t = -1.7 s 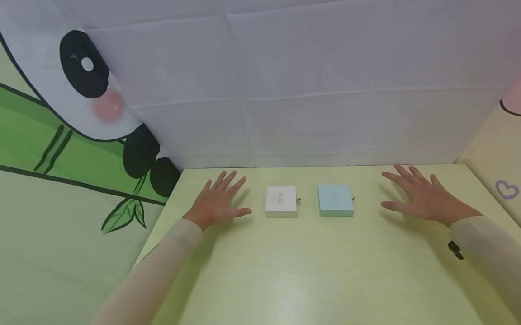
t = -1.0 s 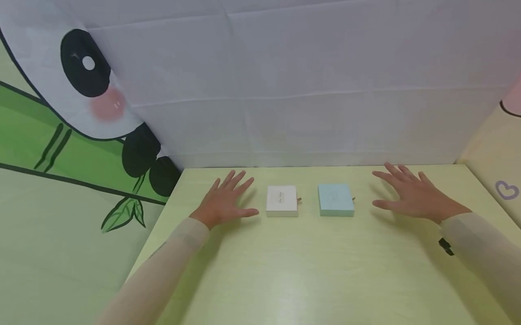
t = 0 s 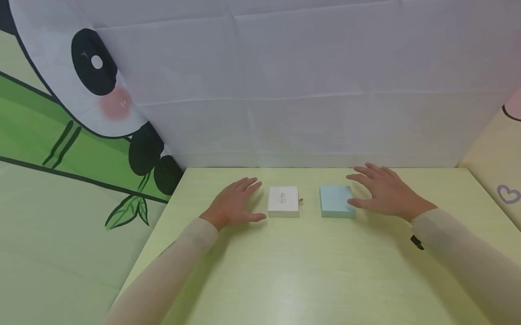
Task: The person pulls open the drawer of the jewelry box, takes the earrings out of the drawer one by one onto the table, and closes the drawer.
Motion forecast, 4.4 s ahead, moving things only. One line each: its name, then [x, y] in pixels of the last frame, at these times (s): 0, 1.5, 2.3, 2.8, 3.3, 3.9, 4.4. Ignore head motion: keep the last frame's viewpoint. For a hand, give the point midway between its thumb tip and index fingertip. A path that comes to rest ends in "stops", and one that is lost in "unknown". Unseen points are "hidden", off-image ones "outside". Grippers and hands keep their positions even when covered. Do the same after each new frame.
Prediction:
left hand: [256, 198] [271, 200] stops
right hand: [339, 189] [296, 200] [294, 202] stops

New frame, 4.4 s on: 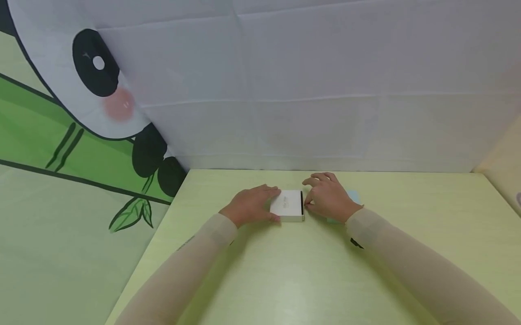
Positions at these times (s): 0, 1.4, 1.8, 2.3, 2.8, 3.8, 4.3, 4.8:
white jewelry box: [286, 205] [282, 206] [280, 206] [279, 205] [278, 206] [274, 206] [273, 202] [274, 198]
left hand: [272, 205] [268, 206] [267, 206] [266, 206] [265, 207] [261, 205] [261, 203] [262, 200]
right hand: [300, 207] [301, 208] [302, 207] [303, 207] [303, 209] [304, 208] [306, 203] [308, 199]

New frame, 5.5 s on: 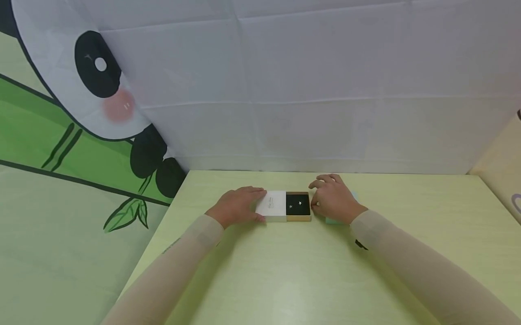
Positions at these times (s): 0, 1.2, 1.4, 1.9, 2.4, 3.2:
white jewelry box: [271, 205] [271, 207] [269, 208] [265, 215] stops
black-lined jewelry box drawer: [298, 206] [298, 207] [297, 209] [293, 217] stops
right hand: [307, 207] [307, 208] [306, 210] [302, 215] [300, 212] [292, 211]

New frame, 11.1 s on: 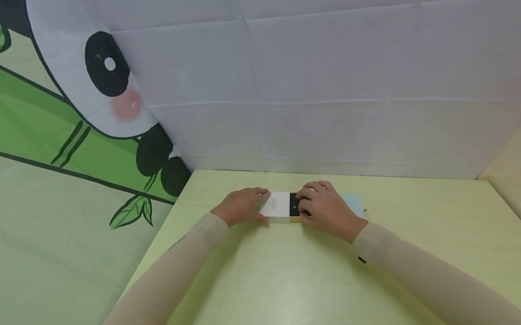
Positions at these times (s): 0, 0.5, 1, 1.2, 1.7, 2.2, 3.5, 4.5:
right hand: [296, 211] [292, 219] [289, 224] [285, 226] [283, 235] [284, 240] [284, 242] [281, 246]

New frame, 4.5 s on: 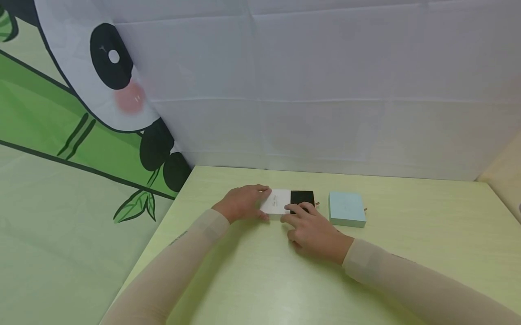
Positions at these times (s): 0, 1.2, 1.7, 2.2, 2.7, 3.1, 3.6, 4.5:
right hand: [286, 238] [288, 234] [287, 235] [290, 228] [291, 221] [292, 216] [296, 211] [301, 208]

